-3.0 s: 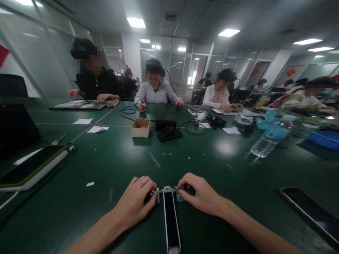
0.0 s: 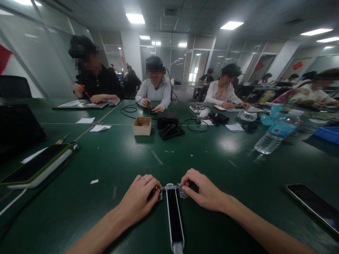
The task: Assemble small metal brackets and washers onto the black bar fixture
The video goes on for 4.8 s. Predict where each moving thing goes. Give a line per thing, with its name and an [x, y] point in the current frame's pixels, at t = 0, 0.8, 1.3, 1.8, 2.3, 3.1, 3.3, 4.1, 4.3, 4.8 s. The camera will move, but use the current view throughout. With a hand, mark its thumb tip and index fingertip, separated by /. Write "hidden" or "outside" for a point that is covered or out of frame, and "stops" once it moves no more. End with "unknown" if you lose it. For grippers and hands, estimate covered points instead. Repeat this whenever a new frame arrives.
right hand: [183, 188]/[183, 188] [187, 185]/[182, 183] [182, 187]/[179, 187] [184, 189]/[181, 188] [183, 187]/[181, 187] [182, 190]/[181, 189] [184, 189]/[181, 186] [188, 184]/[183, 185] [194, 166]/[189, 163] [187, 161]/[186, 161]

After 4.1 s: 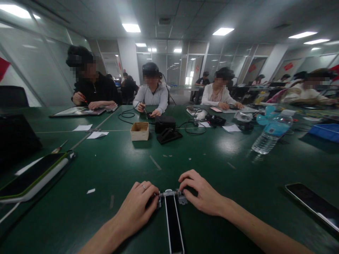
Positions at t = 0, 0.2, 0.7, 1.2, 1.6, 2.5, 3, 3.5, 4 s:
small metal nut: [190, 159] [190, 159] [185, 163] [163, 201] [164, 201] [156, 195] stops
left hand: [157, 196]/[159, 199] [156, 196]/[159, 198] [154, 193]/[157, 194] [163, 203]/[164, 205] [163, 203]/[166, 203] [157, 197]/[159, 197] [157, 198]/[159, 198] [157, 198]/[159, 195] [156, 200]/[159, 194]
right hand: [186, 189]/[182, 191] [192, 170]/[188, 167] [186, 165]/[185, 165] [168, 204]/[163, 204] [167, 206]/[163, 207] [182, 195]/[180, 194] stops

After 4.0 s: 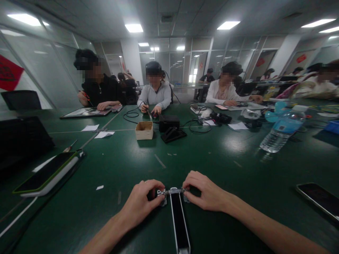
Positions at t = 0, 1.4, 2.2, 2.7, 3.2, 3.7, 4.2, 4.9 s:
black bar fixture with silver frame: [179, 220] [179, 220] [179, 220] [179, 220] [179, 222] [214, 168] [258, 154] [247, 152]
small silver metal bracket: [163, 198] [162, 198] [162, 198] [162, 198] [161, 200] [190, 158] [237, 147] hidden
small silver metal bracket: [186, 196] [186, 197] [186, 196] [186, 197] [196, 174] [205, 153] hidden hidden
left hand: [162, 197]/[164, 191] [161, 195]/[164, 191] [158, 193]/[164, 187] [155, 191]/[164, 187] [151, 189]/[159, 187] [148, 191]/[157, 187] [152, 194]/[161, 192] [153, 196]/[162, 195]
right hand: [186, 193]/[185, 193] [186, 193]/[185, 193] [186, 194]/[185, 193] [186, 193]/[185, 193] [172, 205]/[179, 197] [209, 167]/[212, 162] [249, 150]/[253, 148] [239, 145]/[237, 144]

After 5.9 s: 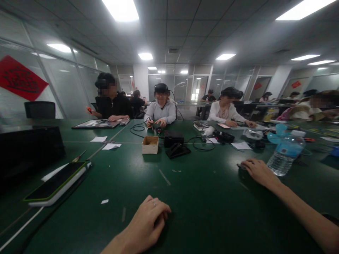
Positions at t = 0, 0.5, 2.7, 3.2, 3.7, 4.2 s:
black bar fixture with silver frame: [253, 174] [253, 174] [261, 176] [265, 176] [265, 176] [263, 174]
right hand: [246, 165]/[242, 163] [245, 166]/[240, 162] [253, 160]/[257, 165] [262, 167]/[262, 171] [253, 167]/[260, 174] [253, 168]/[259, 170]

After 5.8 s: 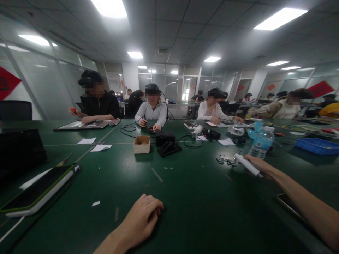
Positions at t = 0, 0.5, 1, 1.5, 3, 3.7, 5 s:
black bar fixture with silver frame: hidden hidden [247, 169] [180, 220] [169, 222] stops
small silver metal bracket: [221, 160] [221, 160] [221, 160] [221, 160] [219, 160] [193, 187] [193, 189]
left hand: [154, 212]/[163, 212] [153, 212]/[162, 213] [153, 213]/[163, 213] [160, 211]/[164, 206] [157, 200]/[160, 204] stops

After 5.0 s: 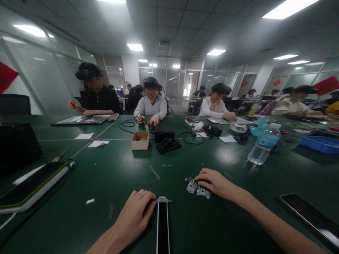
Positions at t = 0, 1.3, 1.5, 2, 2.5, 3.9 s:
small metal washer: hidden [200, 181] [201, 179] [202, 176] [195, 179] [171, 204]
left hand: [154, 201]/[157, 204] [155, 201]/[157, 204] [154, 202]/[157, 204] [154, 202]/[157, 204] [155, 202]/[157, 204] [157, 207]/[159, 211]
right hand: [199, 182]/[194, 180] [203, 180]/[202, 183] [206, 180]/[203, 182] [205, 178]/[203, 178] [197, 180]/[194, 182] [173, 208]/[169, 205]

